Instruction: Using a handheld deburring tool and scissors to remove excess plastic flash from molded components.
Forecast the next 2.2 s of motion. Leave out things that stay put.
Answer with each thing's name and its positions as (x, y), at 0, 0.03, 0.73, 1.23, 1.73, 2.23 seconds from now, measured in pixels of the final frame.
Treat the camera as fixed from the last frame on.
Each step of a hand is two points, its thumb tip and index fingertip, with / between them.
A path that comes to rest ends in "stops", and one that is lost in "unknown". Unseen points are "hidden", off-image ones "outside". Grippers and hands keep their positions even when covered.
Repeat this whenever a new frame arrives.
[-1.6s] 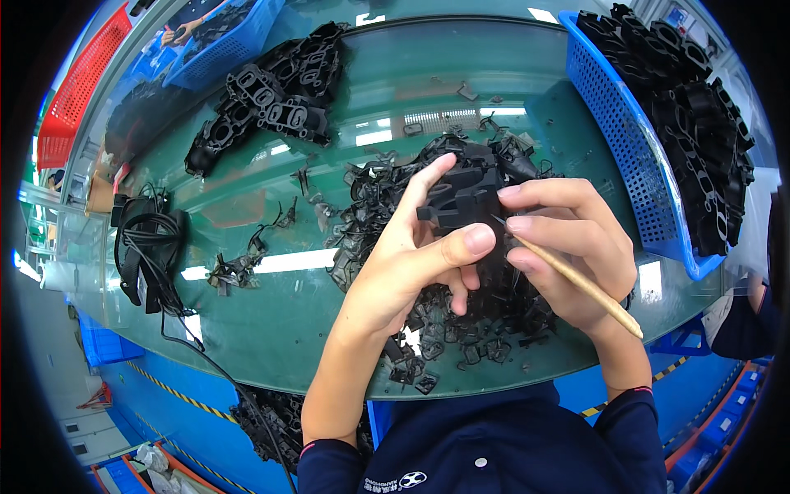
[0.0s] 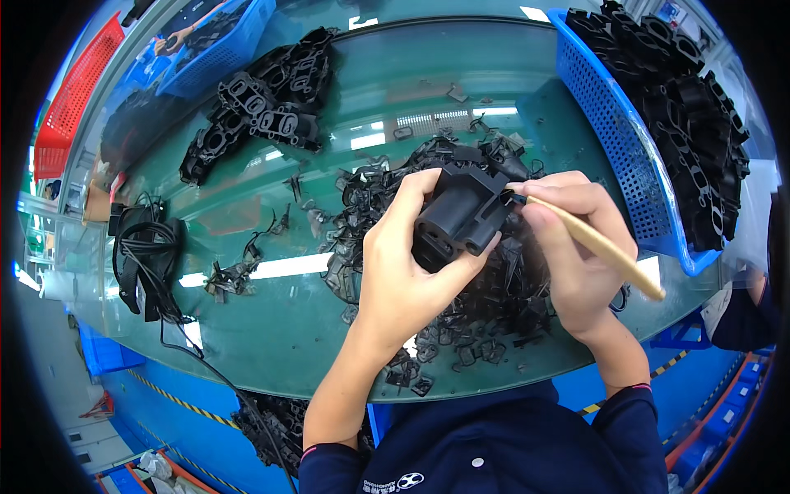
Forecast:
black molded plastic component: (462, 214) (462, 213) (446, 218) (451, 215) (447, 210) (444, 225)
deburring tool with tan handle: (589, 238) (593, 233) (589, 248) (561, 287) (605, 207) (540, 231)
left hand: (487, 247)/(448, 172) (483, 243)/(454, 179) (455, 246)/(438, 165) (473, 243)/(460, 190) (470, 235)/(453, 184) (461, 243)/(441, 182)
right hand: (526, 207)/(534, 195) (531, 206)/(536, 194) (510, 239)/(521, 215) (507, 233)/(513, 214) (545, 180)/(543, 161) (484, 221)/(490, 201)

